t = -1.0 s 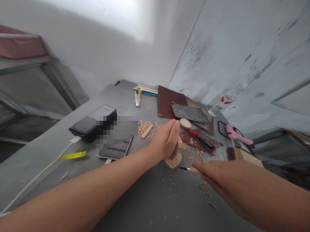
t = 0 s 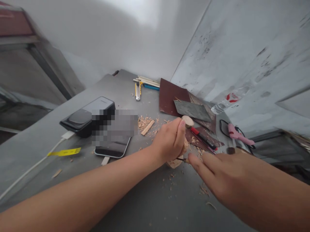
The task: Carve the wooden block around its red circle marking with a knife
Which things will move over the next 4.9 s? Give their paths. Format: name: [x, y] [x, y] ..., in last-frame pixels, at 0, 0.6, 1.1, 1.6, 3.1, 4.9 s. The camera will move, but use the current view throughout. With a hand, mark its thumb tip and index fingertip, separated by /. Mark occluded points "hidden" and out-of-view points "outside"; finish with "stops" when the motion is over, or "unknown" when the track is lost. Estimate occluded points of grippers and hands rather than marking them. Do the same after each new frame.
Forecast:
wooden block with red circle and flower: [182, 150] [183, 149] [182, 148] [182, 147] [185, 148] [174, 140]
wooden-handled carving knife: hidden [187, 161] hidden hidden [186, 159] [189, 175]
left hand: [183, 121]/[182, 135] [183, 121]/[182, 134] [183, 120]/[180, 134] [182, 121]/[180, 134] [185, 124]/[183, 135] [174, 116]/[173, 126]

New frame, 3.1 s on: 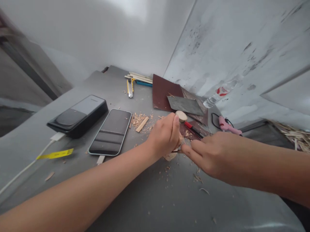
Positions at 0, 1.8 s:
wooden block with red circle and flower: [179, 141] [168, 134]
wooden-handled carving knife: [181, 151] [184, 166]
left hand: [179, 118]/[177, 129] [168, 111]/[167, 121]
right hand: [208, 154]/[193, 155] [192, 170]/[178, 169]

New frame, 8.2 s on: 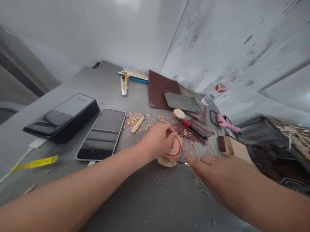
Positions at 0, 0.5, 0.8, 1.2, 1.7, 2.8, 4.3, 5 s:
wooden block with red circle and flower: [174, 148] [175, 148] [176, 147] [174, 148] [178, 149] [170, 136] [168, 138] [166, 137]
wooden-handled carving knife: [187, 164] [184, 163] [183, 162] [184, 162] [194, 175] hidden [197, 151] [194, 149]
left hand: [175, 133]/[175, 138] [175, 133]/[175, 137] [175, 133]/[176, 137] [176, 133]/[176, 138] [185, 133]/[183, 137] [181, 147]/[173, 128] [175, 146]/[167, 128] [169, 144]/[163, 122]

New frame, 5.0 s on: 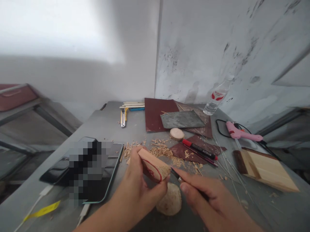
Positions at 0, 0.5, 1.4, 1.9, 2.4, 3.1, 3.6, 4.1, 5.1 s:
wooden block with red circle and flower: [154, 167] [153, 166] [153, 167] [164, 170] [150, 168] [163, 191] [165, 184] [158, 170] [163, 188]
wooden-handled carving knife: [182, 181] [181, 179] [182, 180] [185, 173] [184, 188] [189, 193] [187, 189] [211, 154] [190, 197]
left hand: [160, 175]/[149, 151] [159, 174]/[148, 151] [158, 174]/[147, 150] [166, 183]/[160, 163] [159, 175]/[147, 157] [174, 199]/[170, 170] [169, 188]/[173, 167] [157, 185]/[164, 152] [177, 207]/[164, 168]
right hand: [179, 183]/[162, 172] [179, 182]/[164, 169] [178, 179]/[162, 176] [186, 173]/[172, 180] [180, 190]/[162, 172] [175, 205]/[182, 208] [183, 191]/[187, 203] [198, 157]/[198, 164] [177, 222]/[173, 199]

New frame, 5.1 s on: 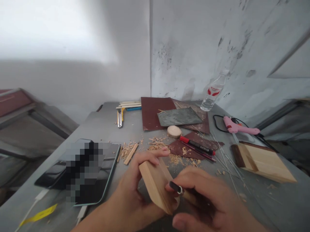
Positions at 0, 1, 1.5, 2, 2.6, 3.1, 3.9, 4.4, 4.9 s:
wooden block with red circle and flower: [158, 186] [149, 167] [148, 169] [151, 171] [151, 172] [152, 172] [149, 168] [148, 170] [146, 170]
wooden-handled carving knife: [185, 193] [183, 181] [182, 178] [183, 178] [184, 181] [182, 179] hidden hidden hidden
left hand: [173, 203]/[158, 166] [168, 180]/[149, 159] [166, 177]/[145, 160] [163, 178]/[144, 156] [165, 181]/[146, 159] [169, 188]/[152, 167] [166, 179]/[150, 157] [162, 175]/[143, 158] [162, 174]/[143, 161]
right hand: [171, 219]/[168, 196] [182, 186]/[166, 168] [182, 184]/[167, 165] [186, 183]/[168, 166] [182, 184]/[166, 176] [182, 186]/[165, 171] unknown

